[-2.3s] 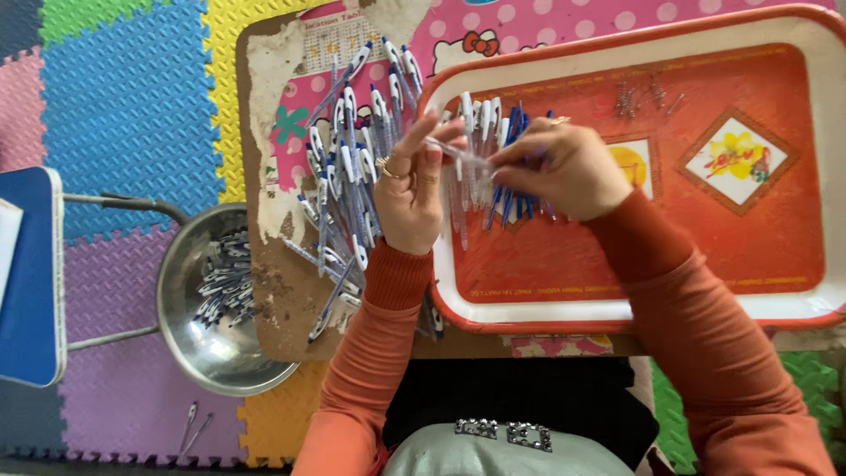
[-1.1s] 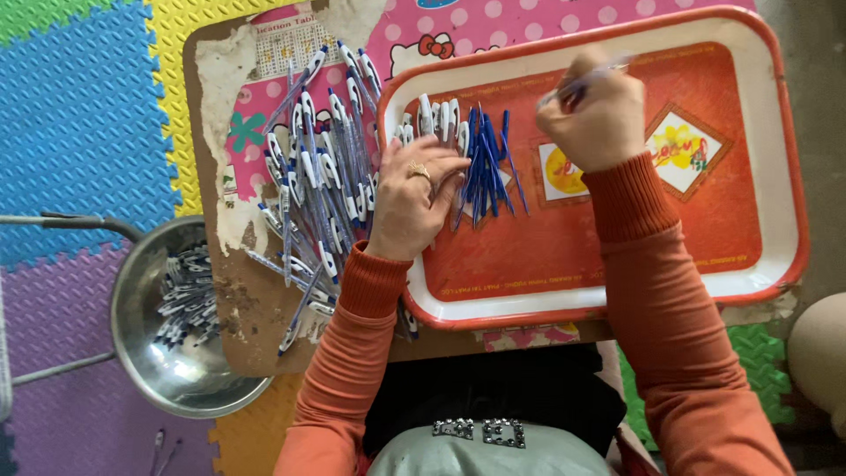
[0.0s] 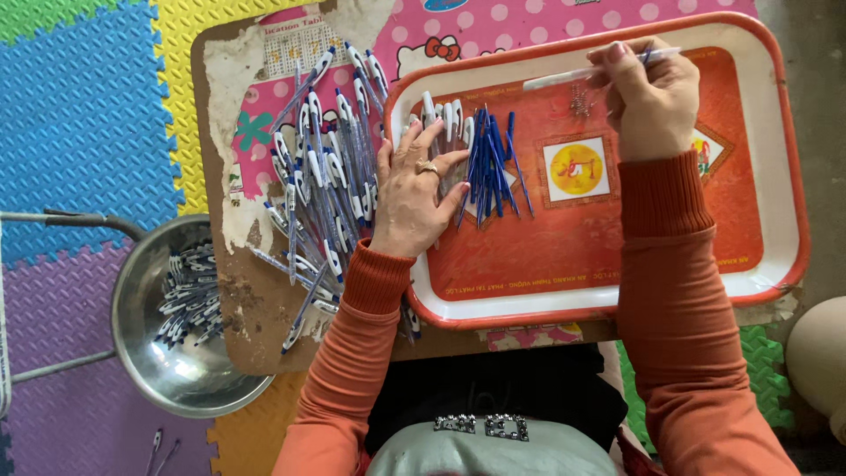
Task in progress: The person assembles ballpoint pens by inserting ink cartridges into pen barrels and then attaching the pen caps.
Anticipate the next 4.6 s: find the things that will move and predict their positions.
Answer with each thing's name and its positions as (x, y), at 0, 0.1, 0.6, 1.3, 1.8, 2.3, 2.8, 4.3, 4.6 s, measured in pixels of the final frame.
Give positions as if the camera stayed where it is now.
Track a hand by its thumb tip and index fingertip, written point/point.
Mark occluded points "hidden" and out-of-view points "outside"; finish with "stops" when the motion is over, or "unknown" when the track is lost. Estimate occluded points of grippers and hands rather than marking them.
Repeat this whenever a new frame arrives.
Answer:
clear pen barrel with white clip: (588, 73) (592, 78) (603, 76) (597, 83) (521, 128) (495, 131) (599, 77) (582, 74) (578, 75)
thin blue ink refill: (646, 56) (641, 67) (664, 56) (663, 64) (616, 83) (569, 102) (708, 48) (686, 57) (682, 57)
left hand: (465, 184)/(467, 156) (465, 184)/(468, 153) (464, 185)/(468, 154) (464, 186)/(468, 157) (484, 192)/(473, 160) (480, 181)/(469, 174) (474, 185)/(470, 167) stops
right hand: (614, 45)/(600, 61) (602, 50)/(601, 72) (625, 32)/(608, 54) (622, 42)/(601, 58) (506, 104)/(505, 112) (537, 81)/(512, 112) (658, 39)/(654, 48) (631, 36)/(638, 61) (632, 42)/(633, 58)

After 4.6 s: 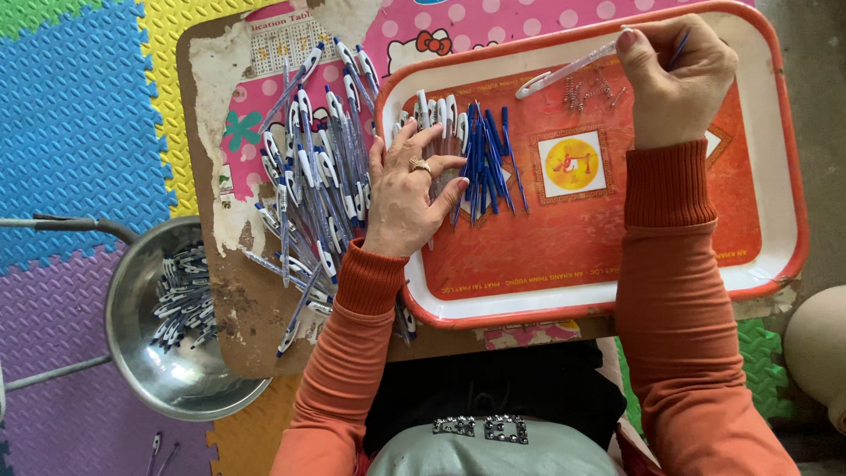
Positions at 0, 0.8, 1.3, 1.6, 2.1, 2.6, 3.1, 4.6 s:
clear pen barrel with white clip: (572, 67) (560, 72) (540, 73) (420, 198) hidden hidden hidden hidden
thin blue ink refill: (678, 48) (686, 49) (648, 78) (459, 217) (532, 128) hidden hidden (526, 125)
blue and white ballpoint pen: (300, 308) (300, 308) (300, 308) (300, 308) (300, 308) (300, 308) (300, 308) (345, 343)
left hand: (463, 180)/(465, 165) (463, 180)/(464, 167) (433, 153)/(437, 135) (383, 140)/(388, 119) (447, 172)/(452, 140) (449, 170)/(451, 143) (459, 175)/(457, 152) (298, 317)/(291, 314)
right hand: (627, 33)/(629, 49) (632, 31)/(628, 34) (591, 42)/(602, 45) (438, 190)/(423, 197) (507, 137)/(517, 126) (479, 164)/(496, 128) (472, 164)/(463, 113) (498, 140)/(499, 112)

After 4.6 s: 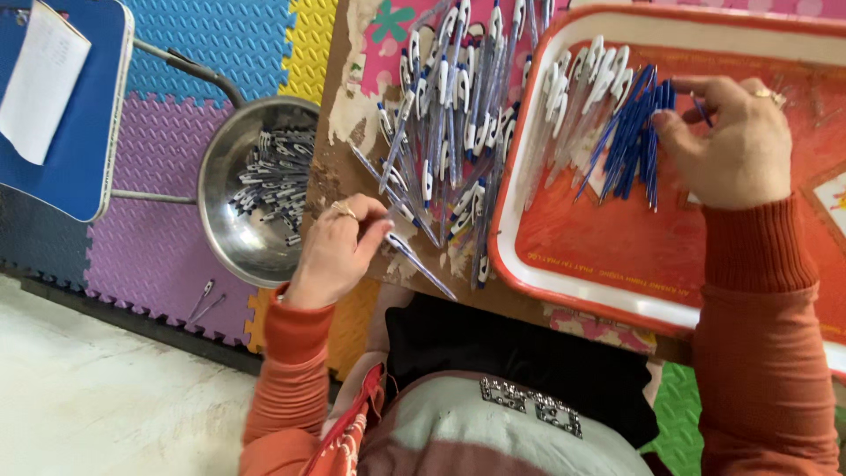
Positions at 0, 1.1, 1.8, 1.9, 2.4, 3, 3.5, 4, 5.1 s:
thin blue ink refill: (702, 111) (689, 117) (677, 121) hidden hidden hidden hidden hidden hidden
pile of blue and white pens: (447, 116) (447, 116) (456, 106) (453, 104) (453, 95) (450, 102) (448, 97) (453, 94) (464, 108)
blue and white ballpoint pen: (419, 264) (418, 233) hidden hidden hidden hidden hidden hidden hidden
left hand: (387, 223)/(381, 218) (429, 242)/(418, 241) (502, 292)/(498, 185) (510, 294)/(493, 184) (484, 200)/(478, 134) (499, 148)/(514, 105) (471, 134)/(495, 109) (500, 171)/(511, 119) (541, 20)/outside
right hand: (659, 118)/(676, 87) (650, 118)/(659, 91) (642, 122)/(649, 92) (637, 125)/(646, 97) stops

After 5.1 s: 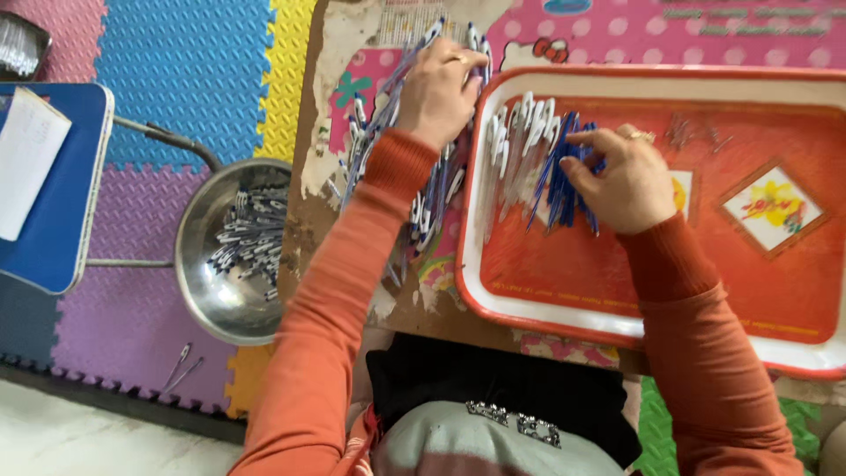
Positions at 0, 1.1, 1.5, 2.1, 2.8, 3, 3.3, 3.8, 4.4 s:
pile of blue and white pens: (412, 159) (420, 147) (424, 133) stops
clear pen with white clip: hidden (424, 45) (430, 26) (557, 119) (556, 127) (558, 126) (559, 131) (555, 119) (564, 142)
blue pen plunger: hidden hidden hidden (580, 90) (578, 94) (578, 97) (583, 101) (575, 88) (615, 118)
left hand: (476, 81)/(483, 64) (416, 50)/(405, 48) (422, 29)/(418, 37) (542, 131)/(551, 127) (543, 141)/(550, 127) (544, 144)/(549, 128) (552, 147)/(553, 130) (547, 141)/(546, 126) (551, 149)/(565, 144)
right hand: (567, 163)/(571, 139) (581, 139)/(591, 138) (566, 147)/(562, 141) (578, 144)/(577, 130) (566, 143)/(570, 131) (566, 146)/(570, 132) (567, 148)/(570, 135) (560, 143)/(559, 131) (643, 99)/(626, 106)

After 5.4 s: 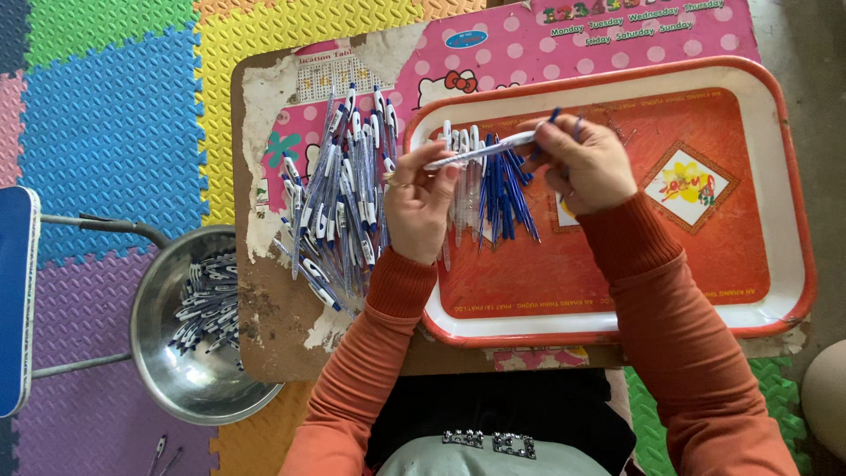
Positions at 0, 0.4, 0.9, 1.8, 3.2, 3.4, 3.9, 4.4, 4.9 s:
thin blue ink refill: (576, 128) (543, 148) (599, 115) (574, 129) (553, 132) (613, 121) (601, 127) (540, 165) hidden
clear pen with white clip: (481, 152) (452, 161) (451, 148) (446, 146) (435, 169) hidden hidden hidden hidden
blue pen plunger: (551, 120) (516, 142) (575, 108) (576, 140) (533, 205) stops
thin blue ink refill: hidden (467, 161) (525, 130) (539, 170) hidden hidden hidden hidden hidden
left hand: (452, 170)/(444, 147) (432, 169)/(412, 151) (418, 160)/(402, 153) (420, 163)/(406, 156) (477, 199)/(475, 191) (475, 196)/(475, 188) (403, 180)/(417, 178) (375, 176)/(356, 157) (409, 148)/(412, 115)
right hand: (540, 127)/(527, 127) (510, 155)/(495, 148) (556, 118)/(554, 107) (559, 141)/(535, 134) (571, 137)/(536, 128) (599, 116)/(569, 118) (598, 140)/(562, 122) (523, 177)/(513, 164) (518, 145)/(510, 159)

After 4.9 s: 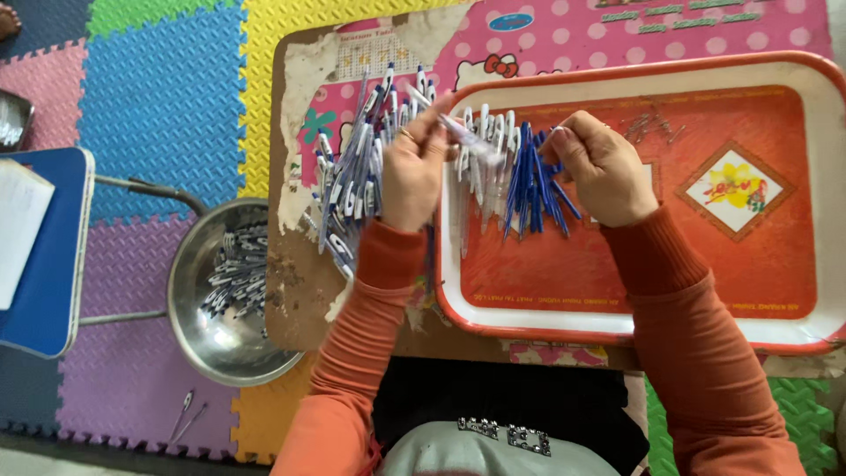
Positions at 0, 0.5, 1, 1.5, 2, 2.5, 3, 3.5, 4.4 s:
thin blue ink refill: hidden hidden hidden hidden hidden hidden (592, 122) (675, 91) (583, 135)
clear pen with white clip: (452, 126) (508, 138) (505, 129) (516, 134) (518, 140) (520, 140) (521, 147) (520, 149) (506, 167)
blue pen plunger: hidden hidden (521, 85) (537, 95) (542, 102) (544, 101) (555, 123) (618, 123) (557, 175)
left hand: (442, 128)/(448, 95) (497, 152)/(490, 143) (503, 163)/(499, 151) (506, 167)/(506, 153) (509, 169)/(501, 153) (511, 170)/(503, 155) (500, 169)/(500, 158) (495, 168)/(503, 163) (486, 171)/(495, 162)
right hand: (554, 133)/(545, 147) (557, 130)/(544, 125) (527, 153)/(527, 142) (527, 151)/(525, 141) (531, 151)/(529, 143) (532, 150)/(530, 143) (559, 122)/(559, 130) (645, 89)/(647, 84) (545, 141)/(539, 133)

